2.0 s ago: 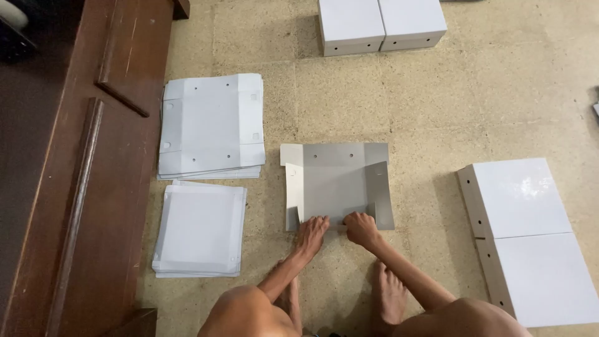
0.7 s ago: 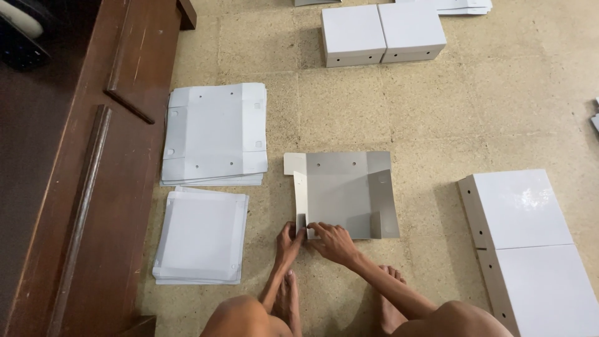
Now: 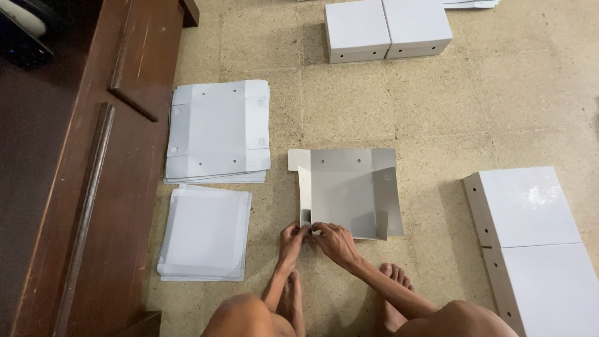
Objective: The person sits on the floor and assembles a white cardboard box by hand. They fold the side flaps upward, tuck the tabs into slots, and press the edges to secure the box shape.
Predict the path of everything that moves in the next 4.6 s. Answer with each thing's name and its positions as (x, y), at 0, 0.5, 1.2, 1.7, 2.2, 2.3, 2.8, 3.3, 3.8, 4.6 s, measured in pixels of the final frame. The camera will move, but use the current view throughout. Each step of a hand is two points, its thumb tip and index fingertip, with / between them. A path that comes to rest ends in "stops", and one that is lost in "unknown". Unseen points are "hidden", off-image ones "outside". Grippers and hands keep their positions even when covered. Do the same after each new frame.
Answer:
left hand: (308, 225)/(311, 230) (310, 226)/(310, 231) (306, 226)/(306, 232) (305, 225)/(305, 225) (300, 227)/(299, 228) (299, 228)/(296, 227) (322, 238)/(326, 224) (323, 234)/(319, 236) (323, 233)/(321, 236) (341, 234)/(337, 241)
right hand: (315, 235)/(312, 229) (317, 237)/(313, 226) (318, 238)/(311, 228) (318, 236)/(314, 235) (316, 236)/(315, 237) (317, 236)/(316, 237) (326, 238)/(322, 236) (368, 235)/(363, 233) (355, 237)/(352, 235) (355, 238)/(354, 236)

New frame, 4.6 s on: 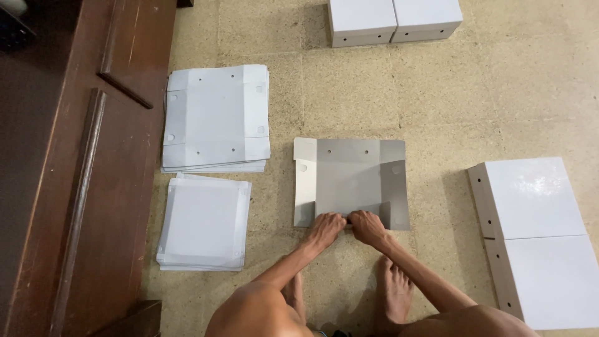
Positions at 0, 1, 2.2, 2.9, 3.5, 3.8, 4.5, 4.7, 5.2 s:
left hand: (342, 223)/(338, 230) (337, 225)/(331, 233) (330, 225)/(330, 229) (296, 212)/(282, 202) (301, 218)/(302, 219) (305, 218)/(308, 215) (304, 223)/(308, 223) (302, 224)/(302, 227) (306, 223)/(304, 228)
right hand: (356, 226)/(354, 225) (352, 226)/(352, 225) (357, 226)/(357, 226) (328, 233)/(335, 221) (313, 229)/(308, 217) (315, 229)/(309, 218) (315, 232)/(307, 220) stops

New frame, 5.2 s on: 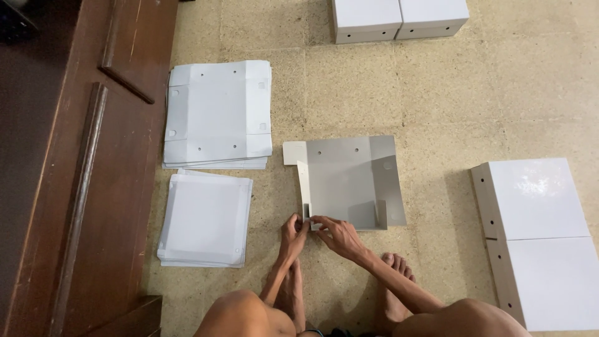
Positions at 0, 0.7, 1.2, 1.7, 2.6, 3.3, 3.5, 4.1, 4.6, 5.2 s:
left hand: (307, 222)/(305, 226) (321, 223)/(317, 224) (335, 234)/(335, 224) (333, 214)/(331, 217) (332, 210)/(329, 215) (333, 210)/(332, 212) (329, 208)/(329, 213) (314, 216)/(318, 211) (336, 243)/(325, 238) (338, 236)/(339, 236)
right hand: (319, 232)/(311, 220) (320, 238)/(322, 231) (373, 233)/(366, 231) (364, 227)/(362, 228) (353, 227)/(353, 224) (362, 227)/(363, 228) (354, 228)/(357, 228) (356, 238)/(356, 238) (356, 230)/(354, 232) (357, 230)/(356, 231)

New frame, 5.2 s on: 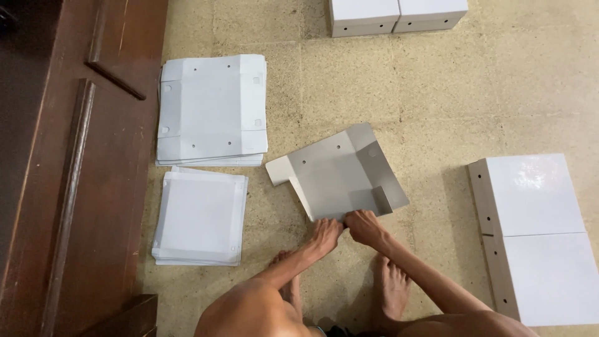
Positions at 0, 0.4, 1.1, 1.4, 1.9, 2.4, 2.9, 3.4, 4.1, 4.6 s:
left hand: (336, 234)/(337, 234) (329, 233)/(328, 234) (327, 237)/(327, 238) (329, 234)/(328, 234) (326, 228)/(321, 225) (357, 243)/(359, 221) (358, 240)/(357, 231) (354, 238)/(352, 235) (363, 260)/(350, 225) (336, 235)/(337, 232)
right hand: (355, 228)/(354, 229) (362, 231)/(362, 231) (348, 236)/(349, 232) (352, 235)/(353, 231) (356, 225)/(352, 221) (389, 222)/(388, 219) (359, 233)/(362, 228) (357, 235)/(359, 233) (368, 236)/(381, 225) (355, 232)/(361, 209)

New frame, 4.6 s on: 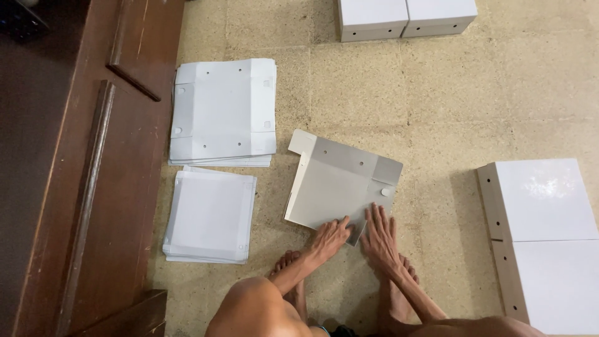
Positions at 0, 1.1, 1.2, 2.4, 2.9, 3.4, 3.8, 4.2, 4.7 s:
left hand: (341, 235)/(342, 233) (353, 245)/(344, 241) (350, 244)/(344, 243) (323, 227)/(319, 234) (323, 228)/(321, 229) (320, 231)/(321, 232) (319, 231)/(320, 231) (318, 235)/(320, 232) (321, 230)/(320, 232)
right hand: (360, 233)/(366, 210) (355, 235)/(352, 233) (356, 234)/(355, 232) (340, 226)/(339, 230) (345, 227)/(343, 228) (366, 228)/(362, 226) (341, 229)/(339, 229) (363, 229)/(360, 229) (355, 228)/(350, 227)

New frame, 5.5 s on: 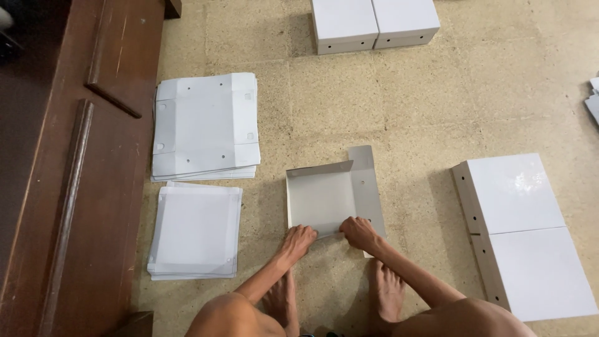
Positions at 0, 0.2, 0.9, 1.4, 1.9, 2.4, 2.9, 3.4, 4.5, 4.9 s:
right hand: (348, 234)/(346, 232) (349, 235)/(345, 236) (349, 236)/(348, 235) (343, 233)/(339, 236) (328, 236)/(326, 237) (346, 236)/(344, 233) (335, 234)/(333, 235) (337, 236)/(333, 237) (347, 234)/(342, 233) (335, 236)/(331, 237)

